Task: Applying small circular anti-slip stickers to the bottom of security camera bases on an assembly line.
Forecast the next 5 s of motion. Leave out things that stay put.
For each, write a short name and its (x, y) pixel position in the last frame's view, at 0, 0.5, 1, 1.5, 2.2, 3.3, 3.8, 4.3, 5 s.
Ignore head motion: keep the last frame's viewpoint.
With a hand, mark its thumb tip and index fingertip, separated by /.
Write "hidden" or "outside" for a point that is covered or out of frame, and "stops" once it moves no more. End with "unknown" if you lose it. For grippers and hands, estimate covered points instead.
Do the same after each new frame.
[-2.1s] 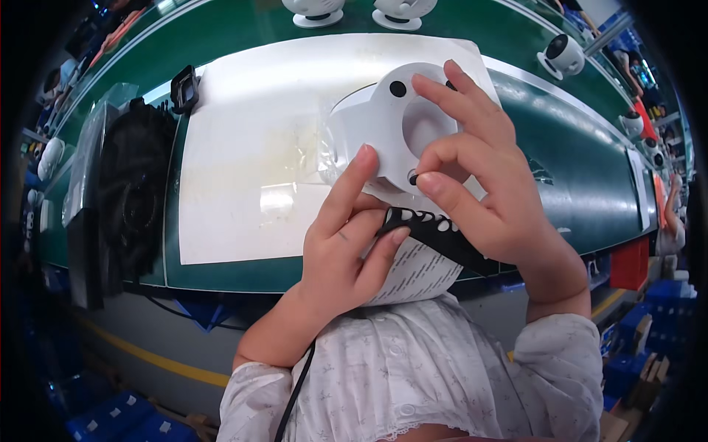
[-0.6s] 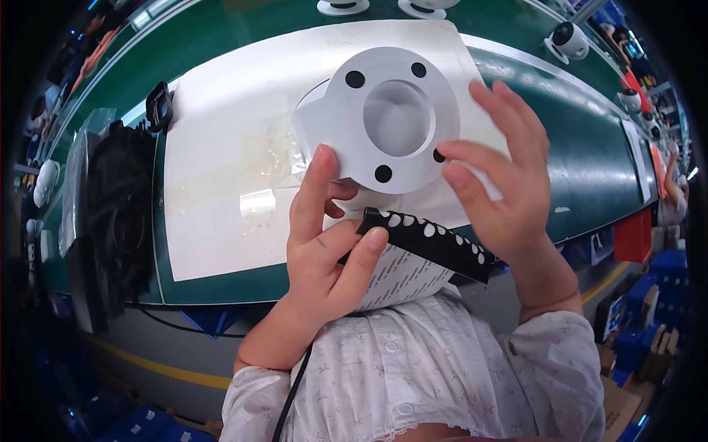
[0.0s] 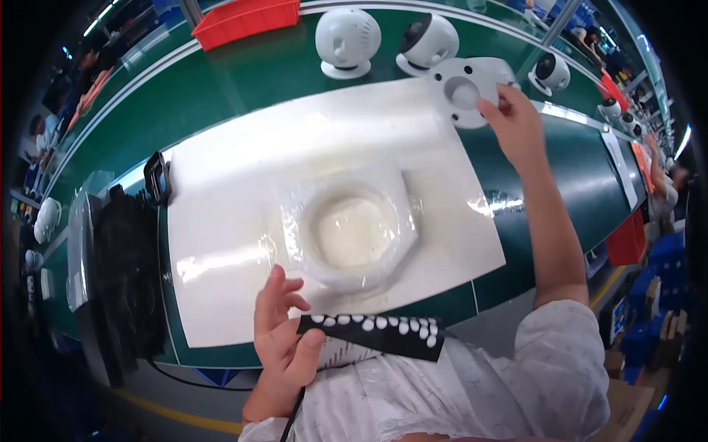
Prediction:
black sticker sheet: (371, 335) (373, 337) (372, 332) (367, 327) (376, 324) (367, 325) (355, 321) (362, 321) (366, 339)
white security camera: (470, 88) (568, 120) stops
white security camera: (347, 42) (347, 42) (386, 40) (444, 56) (431, 67) (365, 143) (350, 252) stops
white security camera: (428, 42) (428, 42) (455, 44) (490, 61) (495, 86) stops
left hand: (318, 331)/(305, 333) (323, 339)/(310, 333) (327, 325)/(326, 318) (319, 318)/(321, 318) (328, 316)/(332, 314) (319, 317)/(323, 312) (300, 318)/(305, 302) (344, 331)/(334, 318) (351, 344)/(344, 338)
right hand: (482, 104)/(485, 91) (455, 80)/(462, 86) (395, 62)/(417, 55) (440, 86)/(448, 83) (443, 118)/(444, 101) (455, 94)/(431, 104) (400, 334)/(399, 294) (397, 320)/(397, 270) (400, 330)/(408, 328)

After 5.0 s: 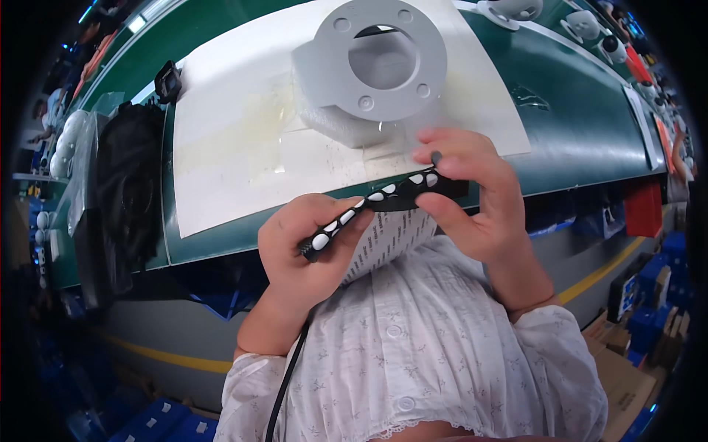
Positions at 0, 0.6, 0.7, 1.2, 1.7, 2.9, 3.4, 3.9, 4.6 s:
black sticker sheet: (382, 202) (367, 230) (367, 222) (406, 174) (404, 175) (400, 180) (401, 182) (387, 185) (385, 179)
white security camera: (371, 64) (371, 64) (371, 64) (370, 66) (376, 80) (365, 84) (350, 77) (366, 80) (372, 77)
left hand: (362, 216)/(353, 202) (377, 235)/(354, 239) (374, 226)/(351, 230) (390, 180)/(371, 170) (384, 187)/(368, 174) (388, 188)/(368, 182) (390, 191)/(369, 182) (388, 185)/(369, 176) (391, 191)/(375, 172)
right hand: (424, 196)/(436, 178) (415, 212)/(398, 198) (413, 214)/(408, 183) (426, 32)/outside unknown

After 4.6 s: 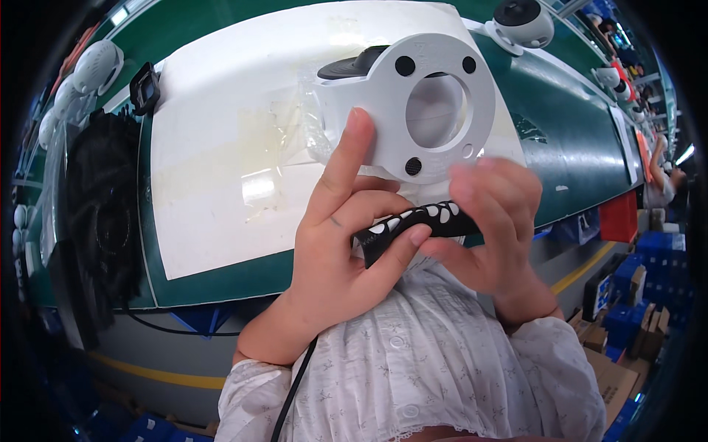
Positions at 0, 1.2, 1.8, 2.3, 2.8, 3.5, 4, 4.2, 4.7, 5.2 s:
black sticker sheet: (418, 222) (425, 226) (420, 223) (431, 218) (414, 225) (427, 212) (420, 215) (410, 218) (414, 236) (412, 238)
white security camera: (405, 106) (406, 107) (411, 105) (410, 105) (411, 109) (410, 105) (421, 124) (417, 130) (432, 160) (415, 168)
left hand: (420, 231)/(405, 212) (417, 231)/(396, 217) (410, 235)/(399, 223) (405, 220)/(392, 198) (413, 235)/(383, 226) (410, 216)/(379, 213) (410, 210)/(401, 192) (423, 207)/(420, 184) (408, 243)/(413, 217) (381, 251)/(384, 218)
right hand: (435, 236)/(446, 192) (432, 240)/(462, 188) (442, 237)/(449, 232) (493, 233)/(525, 215) (433, 228)/(439, 206) (470, 155)/(471, 140) (459, 190)/(472, 134) (453, 190)/(469, 125) (382, 301)/(370, 295) (373, 313)/(366, 309)

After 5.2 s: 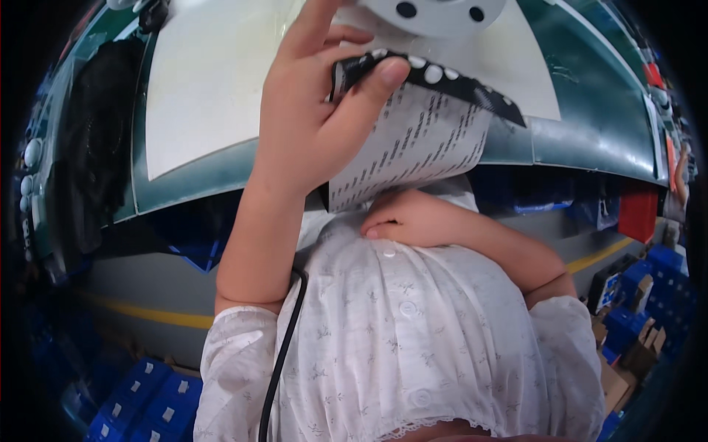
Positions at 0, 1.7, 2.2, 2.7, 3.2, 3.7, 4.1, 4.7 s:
black sticker sheet: (426, 97) (359, 113) (360, 120) (359, 113) (420, 115) (459, 92) (452, 78) (455, 93)
left hand: (384, 103)/(392, 73) (301, 113)/(300, 111) (308, 131)/(306, 114) (313, 117)/(307, 107) (377, 125)/(357, 104) (423, 91)/(389, 66) (414, 72)/(385, 64) (418, 84)/(394, 77)
right hand: (374, 239)/(368, 235) outside outside unknown

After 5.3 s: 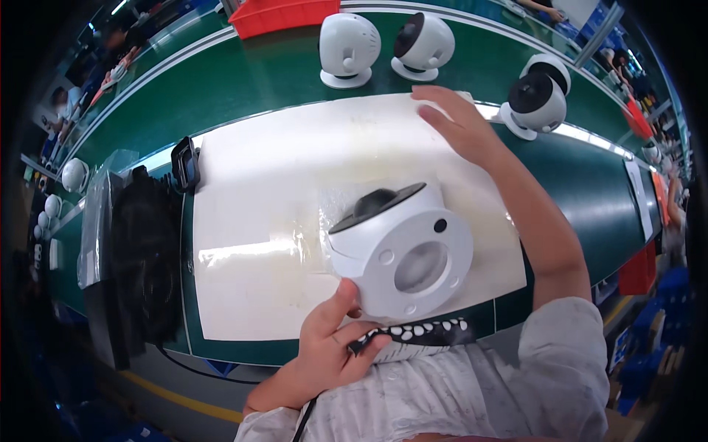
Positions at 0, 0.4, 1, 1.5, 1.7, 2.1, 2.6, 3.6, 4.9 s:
black sticker sheet: (412, 333) (417, 336) (408, 333) (411, 331) (411, 327) (403, 334) (395, 339) (390, 345) (379, 348)
white security camera: (423, 45) (435, 42) (482, 64) (510, 89) (523, 100) (566, 134) (566, 147) stops
white security camera: (348, 49) (366, 45) (416, 75) (463, 106) (477, 115) (525, 146) (527, 170) stops
left hand: (383, 337)/(376, 325) (390, 345)/(382, 333) (384, 335)/(377, 323) (388, 329)/(378, 320) (384, 327)/(375, 316) (380, 332)/(372, 321) (365, 345)/(357, 336) (369, 346)/(368, 336) (377, 348)/(365, 343)
right hand: (423, 112)/(418, 93) (373, 69)/(394, 59) (435, 105)/(436, 90) (462, 141)/(464, 119) (474, 150)/(477, 130) (521, 175)/(523, 162) (432, 364)/(445, 329) (428, 344)/(425, 322) (416, 340)/(441, 337)

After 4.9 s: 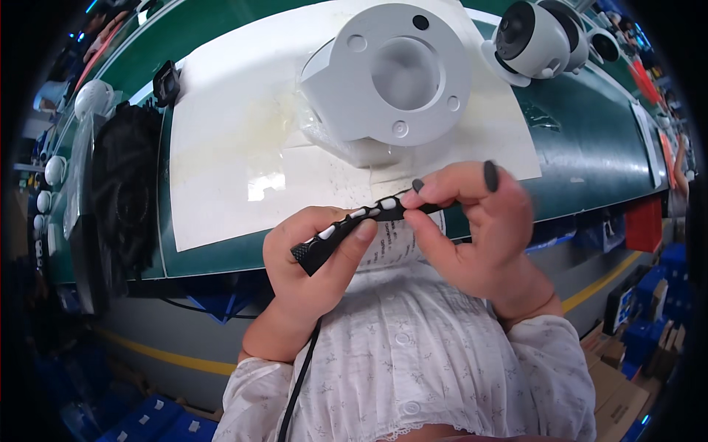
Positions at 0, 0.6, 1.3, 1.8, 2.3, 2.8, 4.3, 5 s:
black sticker sheet: (371, 219) (402, 198) (412, 173) (409, 174) (406, 175) (413, 176) (296, 209) (255, 207)
white security camera: (386, 77) (384, 72) (388, 39) (383, 40) (377, 41) (382, 63) outside outside
white security camera: (94, 101) (94, 101) (94, 101) (94, 101) (94, 101) (94, 101) (94, 101) (142, 37)
left hand: (370, 226)/(354, 222) (385, 207)/(377, 183) (396, 185)/(382, 163) unknown
right hand: (420, 214)/(452, 168) (471, 119)/(546, 37) (477, 101)/(533, 17) (486, 108)/(545, 15) (429, 116)/(451, 30) (440, 62)/(423, 34) outside (200, 43)/(202, 41)

